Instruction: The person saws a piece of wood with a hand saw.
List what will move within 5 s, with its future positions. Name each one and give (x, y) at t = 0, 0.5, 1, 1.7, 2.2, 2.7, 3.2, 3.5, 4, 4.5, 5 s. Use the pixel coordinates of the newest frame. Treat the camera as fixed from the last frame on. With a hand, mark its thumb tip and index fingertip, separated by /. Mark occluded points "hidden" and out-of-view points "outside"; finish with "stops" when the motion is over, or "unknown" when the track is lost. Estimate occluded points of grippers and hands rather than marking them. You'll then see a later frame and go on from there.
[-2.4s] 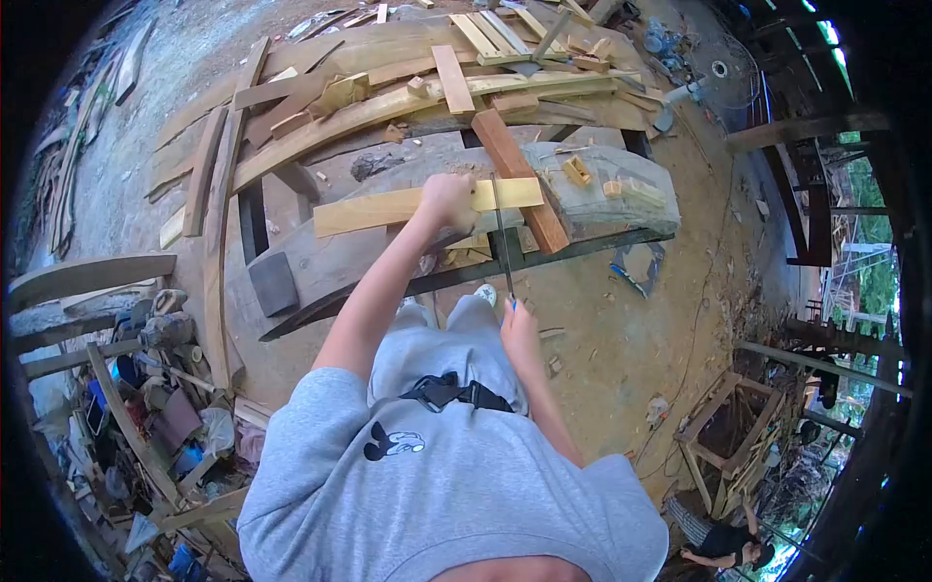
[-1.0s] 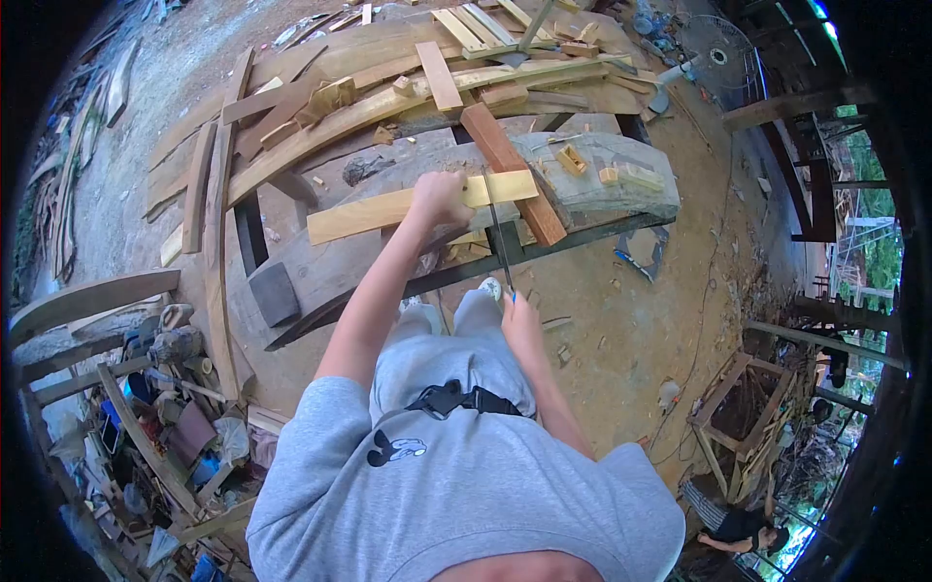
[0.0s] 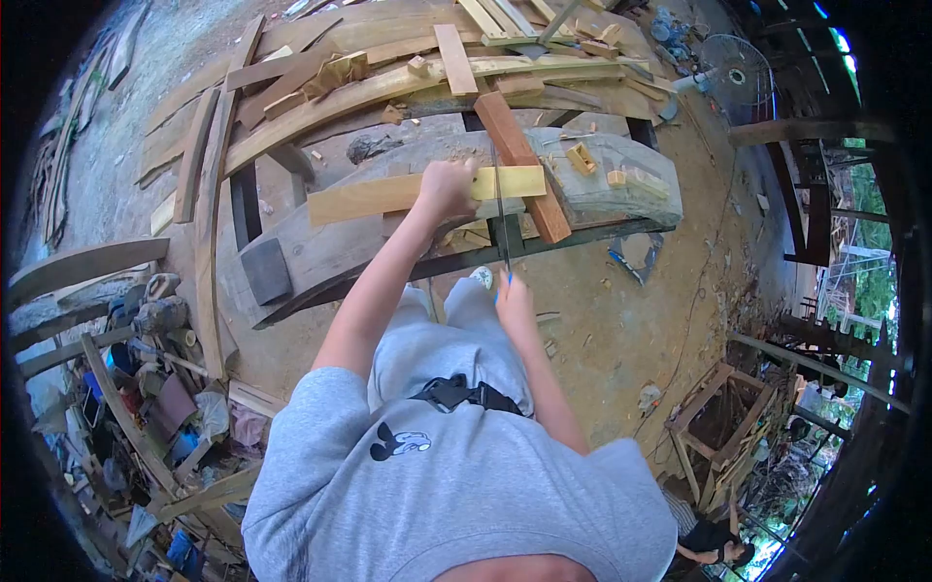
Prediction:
hand saw with blue handle: (502, 226) (502, 213) (499, 221) (497, 173) (500, 187) (497, 175) (503, 219) (510, 223) (499, 235) (489, 263) (471, 270)
pale yellow wooden plank: (425, 191) (427, 190) (427, 181) (428, 177) (430, 177) (431, 178) (431, 177) (436, 175) stops
left hand: (474, 203)/(465, 175) (474, 196)/(466, 173) (472, 187)/(464, 164) (475, 188)/(467, 165) (474, 184)/(466, 162) (475, 188)/(466, 165) (476, 189)/(468, 161) (464, 205)/(468, 145) (389, 215)/(437, 160) (558, 242)/(577, 231) (538, 240)/(561, 234)
right hand: (501, 276)/(501, 284) (504, 261)/(504, 272) (496, 270)/(498, 279) (496, 214)/(498, 222) (500, 223)/(501, 230) (497, 208)/(498, 218) (506, 271)/(509, 266) (514, 272)/(516, 275) (492, 280)/(495, 286) (478, 279)/(478, 288) (461, 280)/(466, 286)

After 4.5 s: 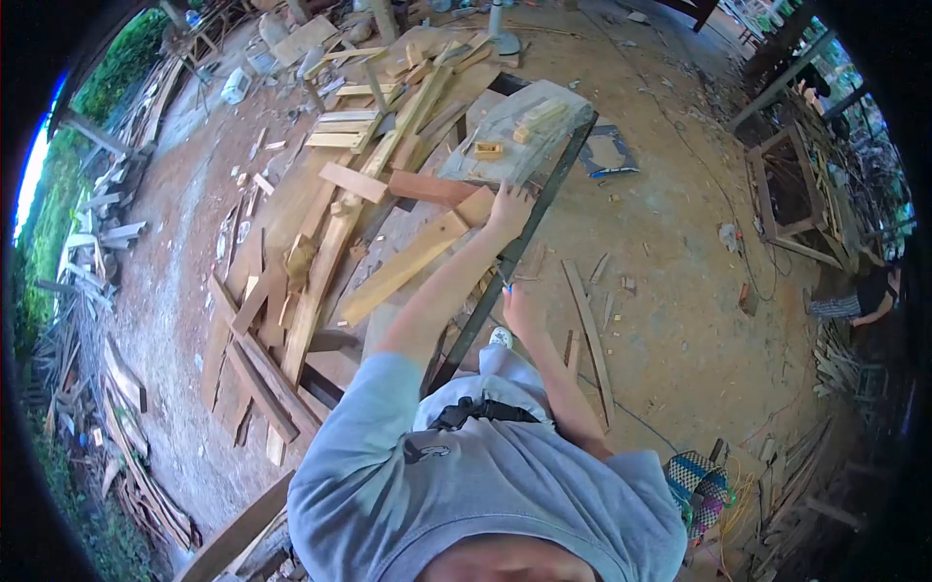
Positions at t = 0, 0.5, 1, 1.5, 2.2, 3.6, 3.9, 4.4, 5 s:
hand saw with blue handle: (501, 274) (495, 289) (468, 258) (480, 254) (462, 255) (491, 320) stops
pale yellow wooden plank: (417, 253) (417, 253) (402, 264) (409, 242) (395, 251) (391, 270) stops
left hand: (526, 215)/(530, 196) (511, 229)/(519, 209) (428, 281)/(408, 232) (429, 271)/(415, 219) (416, 247)/(405, 220) (493, 301)/(503, 308) stops
right hand: (505, 289)/(512, 295) (494, 300)/(502, 301) (494, 294)/(502, 299) (495, 286)/(503, 292) (484, 290)/(493, 294) (493, 226)/(509, 211) (489, 241)/(507, 229) stops

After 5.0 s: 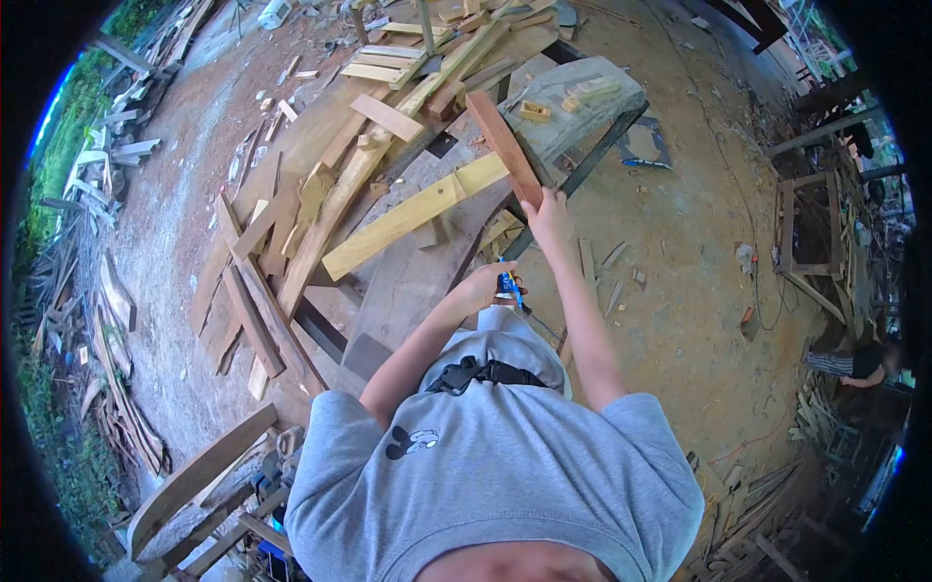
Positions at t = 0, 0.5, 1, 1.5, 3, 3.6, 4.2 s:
hand saw with blue handle: (511, 287) (505, 279) (488, 224) (505, 213) (485, 167) (491, 177) (503, 202)
pale yellow wooden plank: (415, 212) (415, 212) (415, 214) (435, 196) stops
left hand: (512, 263)/(517, 274) (501, 253)/(499, 272) (457, 202)/(451, 175) (472, 191)/(468, 164) (470, 195)/(463, 169) stops
right hand: (524, 203)/(544, 193) (505, 280)/(506, 288) (513, 272)/(520, 278) (524, 266)/(532, 268) (502, 206)/(507, 214) (506, 211)/(513, 222) (520, 242)/(528, 253)

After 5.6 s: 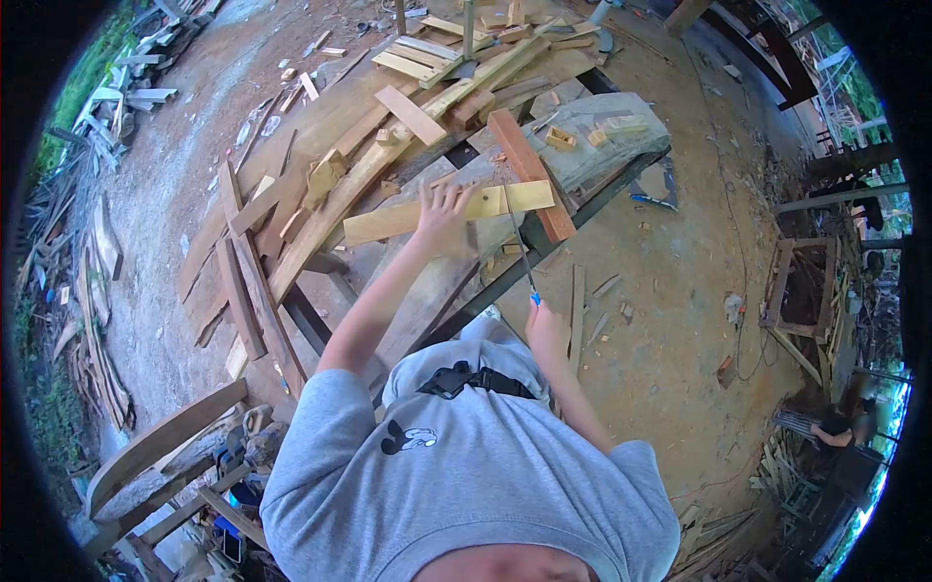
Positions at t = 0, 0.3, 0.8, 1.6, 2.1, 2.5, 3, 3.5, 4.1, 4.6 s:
hand saw with blue handle: (520, 247) (521, 248) (521, 250) (523, 251) (515, 221) (509, 209) (506, 198) (504, 195) (508, 199) (510, 208)
left hand: (470, 246)/(471, 189) (452, 253)/(457, 192) (457, 230)/(447, 170) (476, 231)/(474, 185) (490, 223)/(484, 196) (485, 210)/(481, 186) (483, 214)/(481, 188) (486, 210)/(481, 190) (490, 210)/(486, 191) (496, 217)/(490, 185)
right hand: (532, 300)/(536, 313) (532, 302)/(536, 313) (531, 301)/(535, 312) (535, 303)/(539, 315) (526, 265)/(529, 278) (518, 249)/(522, 262) (514, 236)/(516, 247) (515, 237)/(519, 250) (515, 241)/(519, 256) (519, 247)/(526, 262)

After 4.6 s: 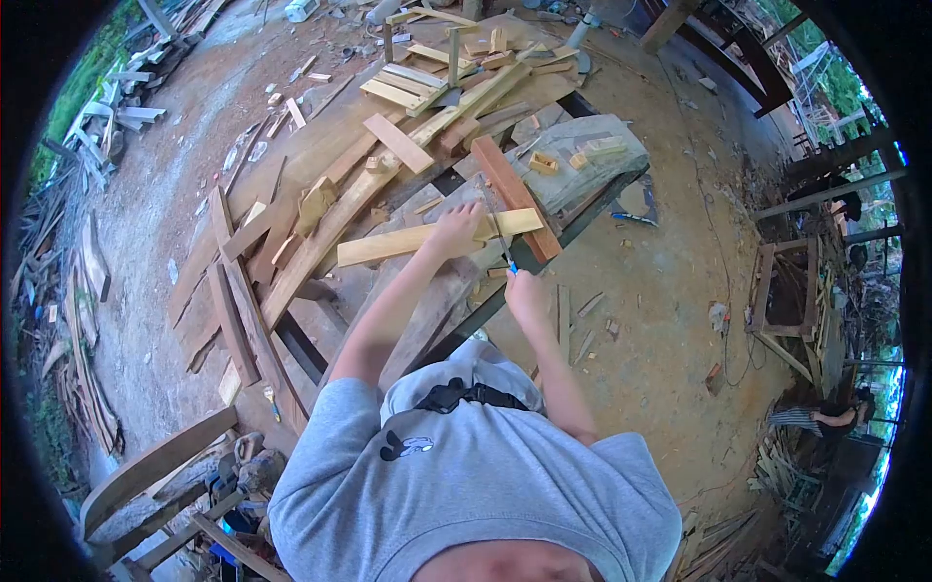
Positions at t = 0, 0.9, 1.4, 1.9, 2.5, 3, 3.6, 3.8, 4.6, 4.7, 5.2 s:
hand saw with blue handle: (498, 233) (499, 222) (497, 217) (497, 219) (520, 202) (500, 222) (502, 241) (511, 272) (514, 274) (518, 285) (524, 300)
left hand: (484, 242)/(477, 211) (466, 229)/(464, 216) (468, 236)/(463, 222) (467, 236)/(462, 225) (468, 234)/(461, 224) (469, 236)/(463, 224) (469, 238)/(463, 228) (469, 238)/(464, 227) (470, 230)/(463, 218) (472, 241)/(464, 225) (480, 260)/(471, 231)
right hand: (507, 270)/(515, 284) (503, 256)/(507, 271) (499, 253)/(503, 268) (499, 254)/(503, 267) (523, 243)/(524, 259) (506, 272)/(510, 285) (508, 289)/(508, 303) (518, 323)/(522, 339) (524, 328)/(526, 339) (531, 338)/(533, 349) (540, 354)/(545, 364)

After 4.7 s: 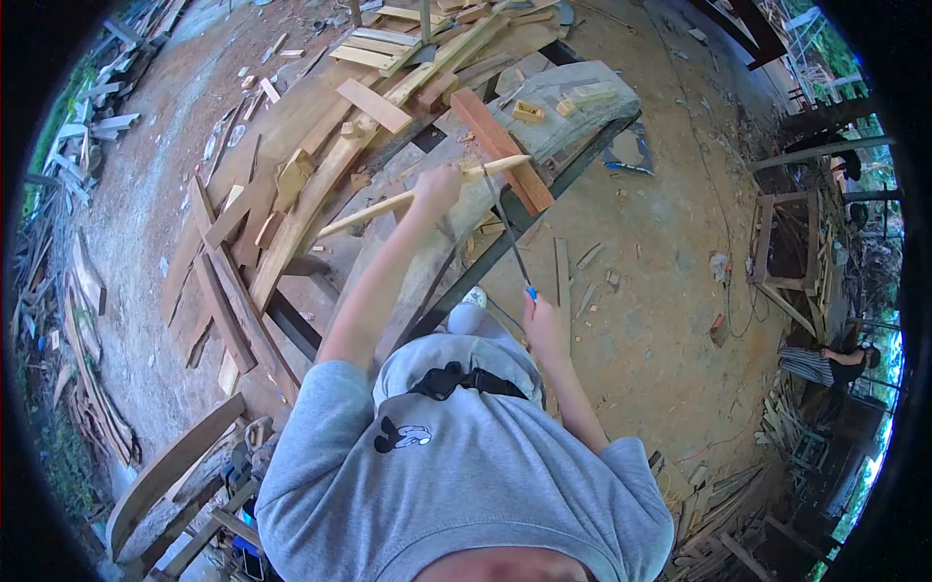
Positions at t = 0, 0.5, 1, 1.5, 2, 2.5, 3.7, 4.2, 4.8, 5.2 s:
hand saw with blue handle: (510, 239) (517, 255) (526, 241) (549, 236) (480, 180) (470, 166) (487, 209) (488, 202) (491, 211) (490, 216)
left hand: (458, 196)/(448, 181) (467, 215)/(456, 186) (464, 214)/(451, 180) (455, 187)/(433, 169) (458, 203)/(441, 171) (455, 202)/(443, 171) (454, 202)/(452, 173) stops
right hand: (527, 295)/(530, 306) (538, 311)/(544, 321) (556, 288)/(562, 301) (557, 305)/(557, 312) (501, 228)/(508, 237) (487, 204)/(494, 214) (498, 254)/(502, 266) (500, 241)/(506, 255) (503, 259)/(511, 275) (496, 261)/(504, 278)

